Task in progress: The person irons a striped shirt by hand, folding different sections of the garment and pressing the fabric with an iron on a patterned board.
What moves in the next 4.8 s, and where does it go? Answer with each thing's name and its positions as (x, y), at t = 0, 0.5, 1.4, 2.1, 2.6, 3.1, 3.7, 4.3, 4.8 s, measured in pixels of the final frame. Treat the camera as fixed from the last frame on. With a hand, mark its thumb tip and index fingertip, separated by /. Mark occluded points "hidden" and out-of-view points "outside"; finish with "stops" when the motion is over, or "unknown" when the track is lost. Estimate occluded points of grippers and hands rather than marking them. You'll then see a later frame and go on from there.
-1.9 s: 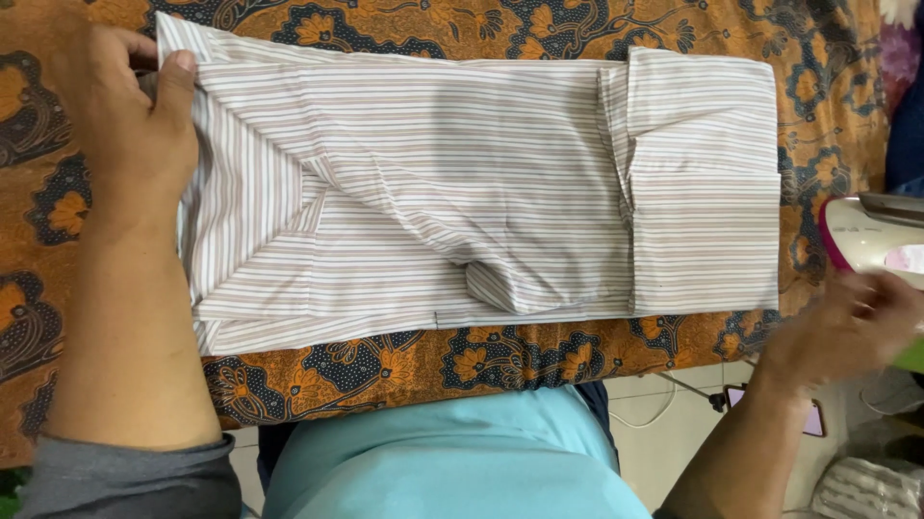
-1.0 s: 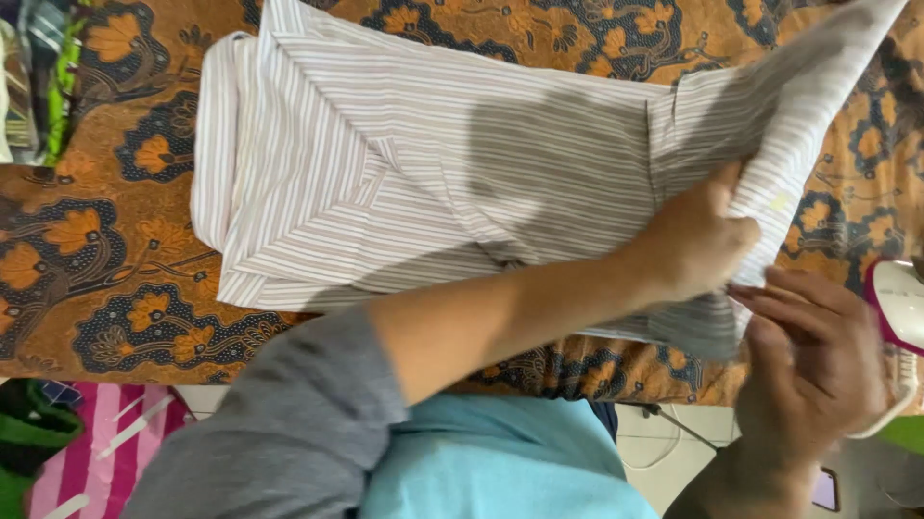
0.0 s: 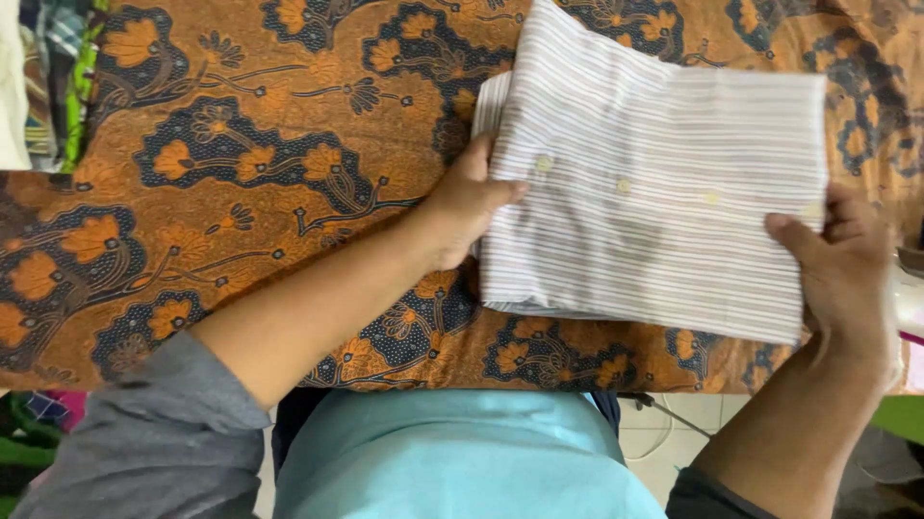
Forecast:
striped button-up shirt: (650, 190) (622, 183) (622, 161) (577, 170) stops
pink and white clothes iron: (911, 296) (911, 296) (911, 296) (911, 296) (896, 262) (618, 243) (574, 248) (638, 254) (447, 220)
left hand: (523, 186)/(528, 142) (505, 212)/(496, 122) (479, 156)/(470, 49) (466, 302)/(468, 228) (425, 271)/(426, 225) (391, 243)/(370, 200) (278, 203)/(265, 188) (284, 201)/(271, 188) (222, 199)/(208, 182)
right hand: (765, 226)/(779, 190) (635, 166)/(693, 108) (743, 182)/(766, 173) outside (886, 282)/(918, 272) (553, 244)/(619, 260) (513, 234)/(570, 264) (575, 247)/(647, 303) (388, 206)/(456, 214)

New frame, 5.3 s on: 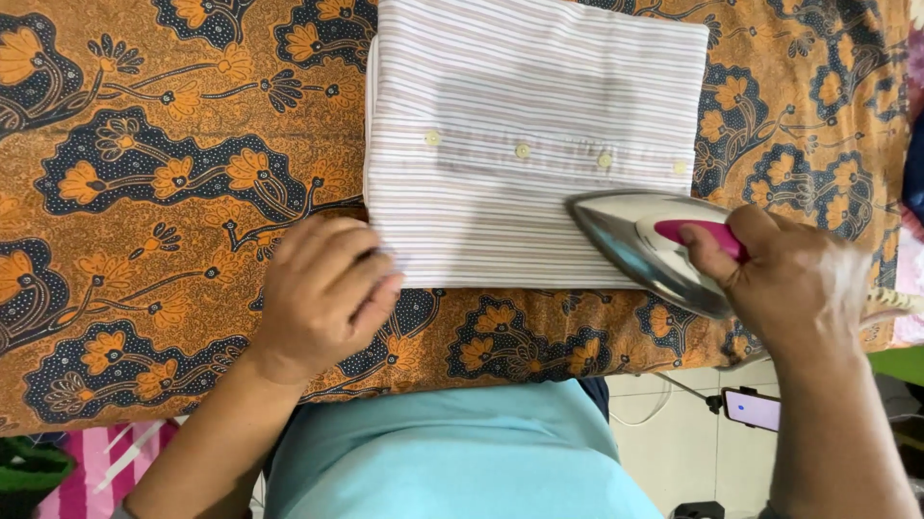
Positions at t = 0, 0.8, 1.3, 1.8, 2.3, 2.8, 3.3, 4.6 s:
pink and white clothes iron: (700, 252) (435, 230) (549, 126) (648, 112) (730, 99) (450, 26) hidden (565, 30)
left hand: (402, 271)/(387, 261) (220, 281)/(177, 244) (435, 323)/(450, 248) (427, 318)/(441, 248) (437, 325)/(449, 249) stops
right hand: (686, 232)/(733, 237) (373, 224)/(453, 235) (506, 106)/(574, 119) unknown

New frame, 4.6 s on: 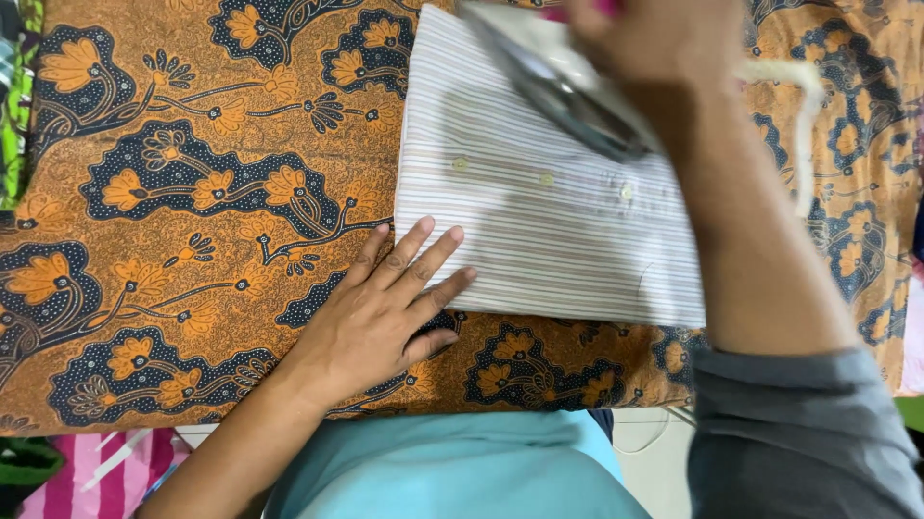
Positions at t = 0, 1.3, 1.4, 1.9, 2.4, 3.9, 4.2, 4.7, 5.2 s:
pink and white clothes iron: (599, 69) (629, 73) (696, 80) (693, 268) (682, 152) (691, 317) (624, 284) (623, 142) (608, 272)
right hand: outside/(632, 35) (611, 9)/(654, 16) (708, 5)/(737, 28) (716, 244)/(714, 222) (723, 94)/(720, 109) (707, 288)/(714, 260) (639, 265)/(646, 228) (643, 81)/(649, 76) (621, 242)/(636, 228)

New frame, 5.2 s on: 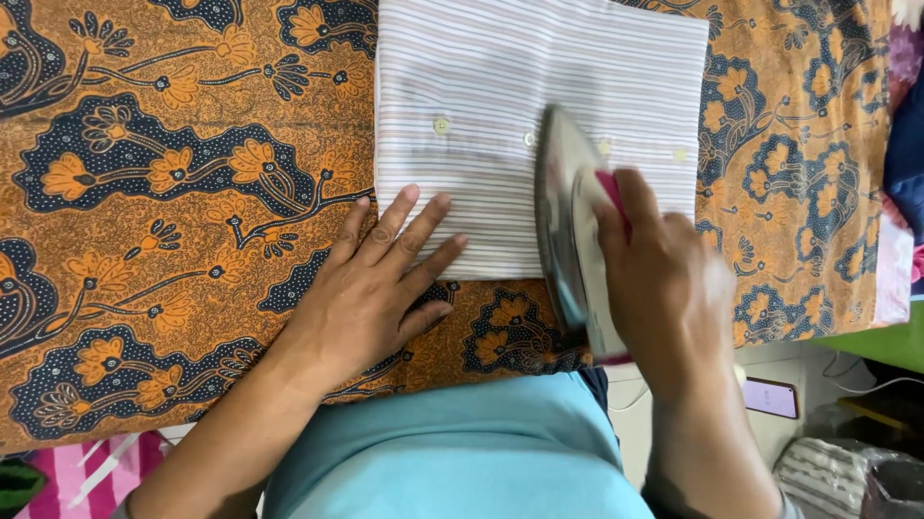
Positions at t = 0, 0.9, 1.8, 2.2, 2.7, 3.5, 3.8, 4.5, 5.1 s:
pink and white clothes iron: (592, 238) (612, 285) (493, 225) (480, 144) (513, 240) (437, 207) (673, 239) (442, 239) (676, 217)
left hand: (448, 310)/(464, 239) (435, 277)/(429, 262) (426, 269)/(418, 265) (421, 270)/(417, 260) (422, 268)/(408, 267) (412, 271)/(403, 277) (418, 269)/(404, 282) (191, 242)/(204, 232) (218, 229)/(233, 217)
right hand: (603, 206)/(617, 191) (621, 255)/(626, 216) (513, 181)/(533, 164) (517, 71)/(532, 92) (535, 211)/(546, 180) (448, 171)/(436, 150) (682, 235)/(673, 195) (396, 249)/(473, 242) (668, 191)/(713, 218)

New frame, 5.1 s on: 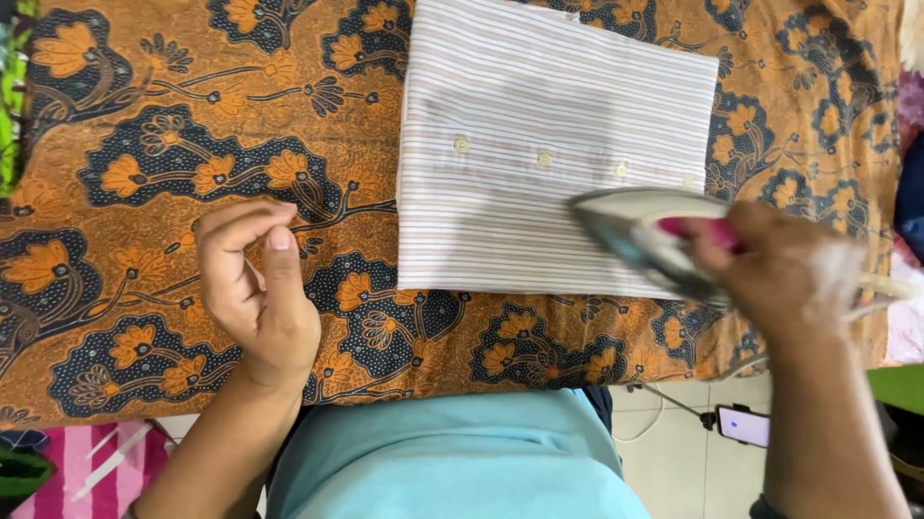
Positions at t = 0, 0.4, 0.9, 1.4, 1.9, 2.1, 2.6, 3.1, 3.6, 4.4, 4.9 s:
striped button-up shirt: (554, 156) (554, 156) (554, 156) (554, 156) (554, 156) (554, 156) (554, 156) (554, 156) (585, 147) (523, 105) (518, 116)
pink and white clothes iron: (696, 242) (650, 231) (493, 205) (646, 134) (472, 37) (561, 49) (799, 145) (876, 162) stops
left hand: (271, 230)/(284, 220) (278, 231)/(284, 223) (310, 252)/(302, 230) (457, 316)/(472, 244) (449, 314)/(462, 245) (453, 313)/(463, 244) (454, 315)/(465, 245) (472, 306)/(475, 229) (468, 179)/(508, 179) (395, 86)/(392, 48) (376, 129)/(352, 83)
right hand: (687, 219)/(731, 247) (629, 216)/(691, 255) (441, 198)/(527, 231) (634, 108)/(686, 123) outside outside/(582, 30) (818, 64)/(846, 132) (740, 122)/(757, 124) (706, 172)/(720, 143) (668, 181)/(664, 165) (623, 194)/(681, 150)

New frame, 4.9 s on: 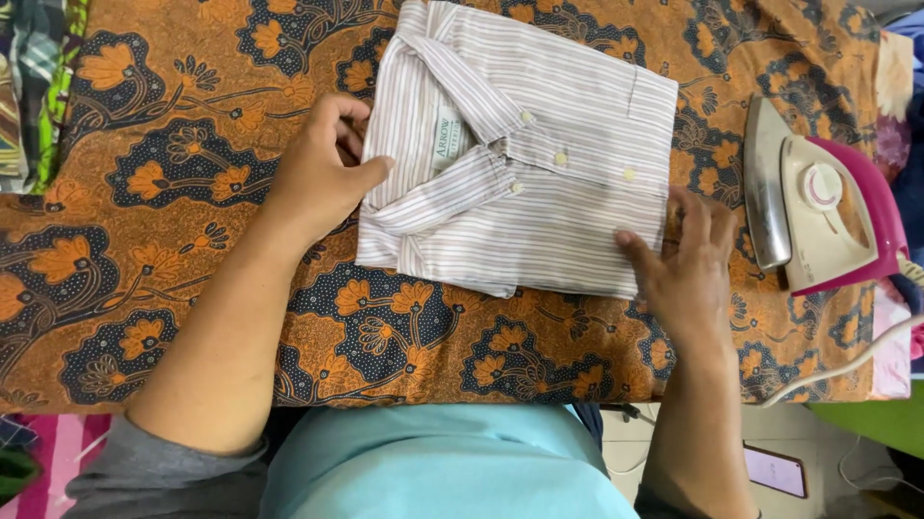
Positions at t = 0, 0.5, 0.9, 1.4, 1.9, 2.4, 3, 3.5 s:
pink and white clothes iron: (817, 202) (809, 196) (792, 207) (607, 255) (457, 277) (676, 271) (458, 273) (656, 262)
right hand: (617, 233)/(674, 194) (866, 176)/(883, 182) (849, 181)/(855, 219) (619, 254)/(669, 257) (428, 285)/(501, 274) (692, 272)/(735, 262) (425, 298)/(503, 287) (666, 259)/(715, 266)

